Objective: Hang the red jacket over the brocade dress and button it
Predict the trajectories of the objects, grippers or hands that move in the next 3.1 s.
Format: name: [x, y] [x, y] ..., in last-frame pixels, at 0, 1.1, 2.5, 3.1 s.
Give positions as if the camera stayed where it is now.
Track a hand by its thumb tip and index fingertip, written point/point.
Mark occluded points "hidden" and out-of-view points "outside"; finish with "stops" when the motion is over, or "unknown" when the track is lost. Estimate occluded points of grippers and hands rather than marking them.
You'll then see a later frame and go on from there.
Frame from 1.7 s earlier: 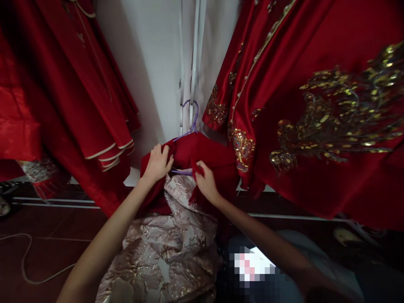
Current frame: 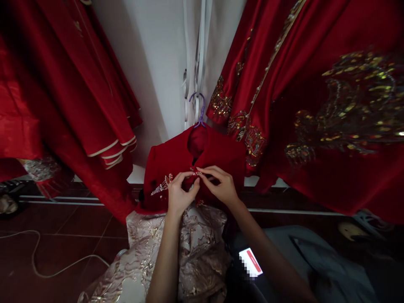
left hand: [196, 181]/[196, 175] [197, 181]/[199, 178] [205, 196]/[206, 183] [172, 187]/[169, 178]
right hand: [203, 177]/[197, 169] [201, 177]/[196, 165] [207, 196]/[204, 189] [196, 179]/[192, 171]

